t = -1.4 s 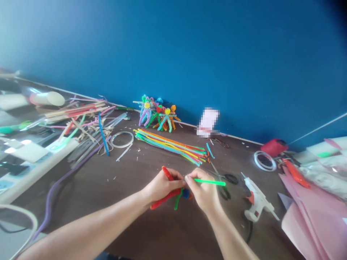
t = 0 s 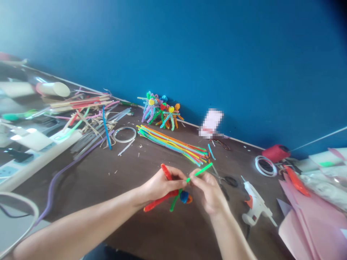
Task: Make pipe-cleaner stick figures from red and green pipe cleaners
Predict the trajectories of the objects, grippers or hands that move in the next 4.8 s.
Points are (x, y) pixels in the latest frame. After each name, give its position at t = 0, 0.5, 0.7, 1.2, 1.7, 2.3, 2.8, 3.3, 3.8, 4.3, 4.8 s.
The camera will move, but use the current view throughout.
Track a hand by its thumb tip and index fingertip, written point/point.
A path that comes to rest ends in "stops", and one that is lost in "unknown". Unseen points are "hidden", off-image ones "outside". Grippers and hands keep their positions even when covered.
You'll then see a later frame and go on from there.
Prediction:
red and green pipe-cleaner figure with blue head: (177, 193) (179, 190) (177, 188) (177, 184) (175, 185) (173, 192) (173, 193) (173, 192) (173, 194) (173, 193) (177, 183)
black-handled scissors: (222, 180) (222, 180) (222, 180) (224, 184) (217, 198) (196, 197) (196, 197) (196, 198) (196, 199) (196, 200) (232, 192)
short green pipe-cleaner piece: hidden hidden hidden hidden hidden hidden hidden hidden (191, 177) (189, 168) (189, 168)
left hand: (188, 183)/(189, 187) (188, 178)/(185, 183) (186, 176)/(184, 181) (186, 177)/(184, 175) (182, 174)/(181, 176) (183, 185)/(183, 186) (183, 187)/(184, 189) (183, 187)/(183, 189) (184, 188)/(183, 190) (184, 186)/(182, 185) (183, 173)/(180, 174)
right hand: (191, 176)/(192, 178) (191, 175)/(190, 178) (196, 177)/(195, 174) (232, 196)/(232, 192) (226, 212)/(216, 210) (210, 208)/(197, 210) (209, 205)/(200, 213) (207, 207)/(200, 212) (207, 209)/(201, 212) (197, 209)/(200, 210) (229, 196)/(239, 204)

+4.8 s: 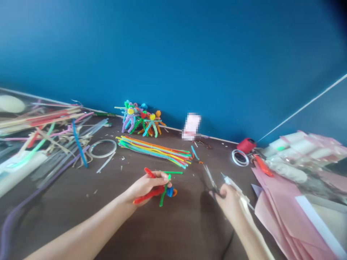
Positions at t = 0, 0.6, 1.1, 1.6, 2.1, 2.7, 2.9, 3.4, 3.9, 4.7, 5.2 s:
red and green pipe-cleaner figure with blue head: (163, 189) (165, 171) (172, 173) (168, 174) (170, 173) (169, 174) (169, 174) (168, 174) (168, 173) (154, 186) (155, 186)
black-handled scissors: (214, 186) (212, 179) (210, 172) stops
white hot glue gun: (239, 191) (239, 191) (239, 191) (239, 191) (239, 191) (239, 191) (239, 191) (239, 191) (239, 191) (205, 181) (203, 176)
left hand: (167, 178)/(166, 180) (160, 168)/(162, 165) (166, 171)/(170, 169) (165, 169)/(165, 174) (162, 168)/(161, 169) (161, 166)/(159, 169) (161, 166)/(158, 169) (161, 165)/(158, 169) (159, 165)/(159, 166) (160, 170)/(160, 169) (160, 170)/(161, 167)
right hand: (213, 190)/(221, 196) (187, 171)/(186, 169) (174, 170)/(175, 171) (170, 174)/(170, 175) (171, 172)/(171, 173) (171, 172)/(171, 173) (170, 173)/(170, 173) (170, 174)/(169, 174) (194, 175)/(196, 170) (203, 194)/(208, 194) (202, 188)/(207, 189)

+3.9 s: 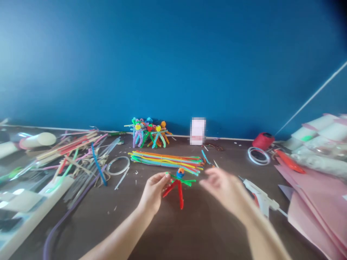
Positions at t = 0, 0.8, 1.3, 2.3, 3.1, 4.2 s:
red and green pipe-cleaner figure with blue head: (178, 182) (166, 198) (167, 198) (168, 207) (182, 208) (180, 212)
white hot glue gun: (261, 197) (219, 186) (218, 181) (258, 188) stops
left hand: (169, 176)/(169, 176) (169, 181)/(170, 179) (170, 181)/(171, 177) (179, 189)/(174, 187) (184, 203)/(181, 211) (182, 203)/(177, 211)
right hand: (205, 182)/(207, 176) (218, 201)/(225, 200) (216, 195)/(223, 195) (178, 184)/(179, 190) (183, 184)/(185, 190) (182, 192)/(183, 196)

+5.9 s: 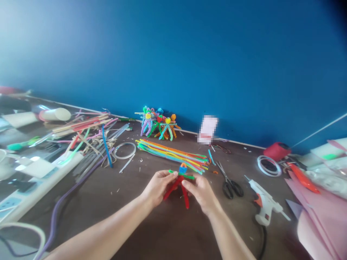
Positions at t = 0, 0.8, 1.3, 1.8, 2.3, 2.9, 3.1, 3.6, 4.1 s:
red and green pipe-cleaner figure with blue head: (181, 179) (181, 180) (182, 178) (186, 175) (187, 183) (189, 187) (189, 186) (189, 183) (194, 177)
left hand: (179, 173)/(178, 178) (179, 172)/(179, 177) (183, 178)/(183, 177) (185, 179)/(187, 177) (187, 188)/(188, 182) (191, 193)/(191, 189) (190, 188)/(190, 185) (187, 187)/(189, 179) (187, 185)/(189, 180)
right hand: (183, 181)/(181, 178) (188, 174)/(184, 176) (184, 179)/(184, 176) (189, 175)/(188, 171) (190, 177)/(187, 172) (188, 181)/(186, 174) (190, 182)/(188, 172) (191, 199)/(189, 197) (198, 190)/(195, 189)

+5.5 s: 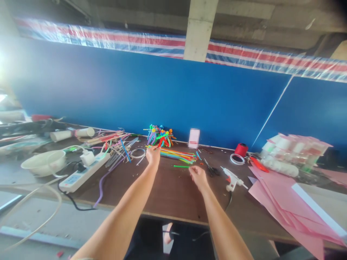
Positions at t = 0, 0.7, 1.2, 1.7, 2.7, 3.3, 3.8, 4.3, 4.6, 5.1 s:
white hot glue gun: (234, 179) (234, 179) (234, 179) (234, 179) (234, 179) (234, 180) (233, 171) stops
right hand: (189, 168)/(189, 171) (189, 168)/(189, 172) (189, 168)/(189, 171) (189, 168)/(189, 171) (193, 171)/(192, 175) (229, 196)/(226, 193) (219, 175)/(217, 175) (187, 172)/(186, 173) (188, 171)/(187, 171) (190, 170)/(190, 171)

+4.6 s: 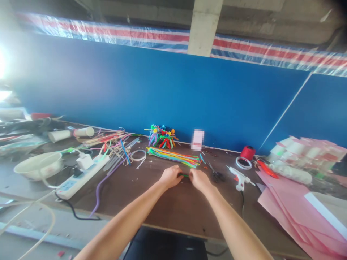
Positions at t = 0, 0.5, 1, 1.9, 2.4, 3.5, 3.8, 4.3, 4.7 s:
short green pipe-cleaner piece: (184, 174) (186, 175) (197, 175) (219, 175) stops
bundle of colorful pipe cleaners: (173, 157) (173, 157) (176, 157) (178, 164) (178, 165) (177, 166) stops
left hand: (182, 176)/(183, 174) (180, 170)/(179, 171) (176, 163)/(178, 155) (171, 167)/(173, 165) (171, 167)/(173, 166) (163, 167)/(165, 155) (168, 168)/(169, 161) (174, 173)/(170, 163) (171, 171)/(170, 164)
right hand: (191, 176)/(190, 176) (193, 176)/(193, 176) (215, 171)/(213, 167) (192, 170)/(190, 171) (190, 171)/(189, 172) (192, 171)/(188, 167) (191, 173)/(185, 168) (191, 173)/(189, 167) (190, 174)/(188, 170)

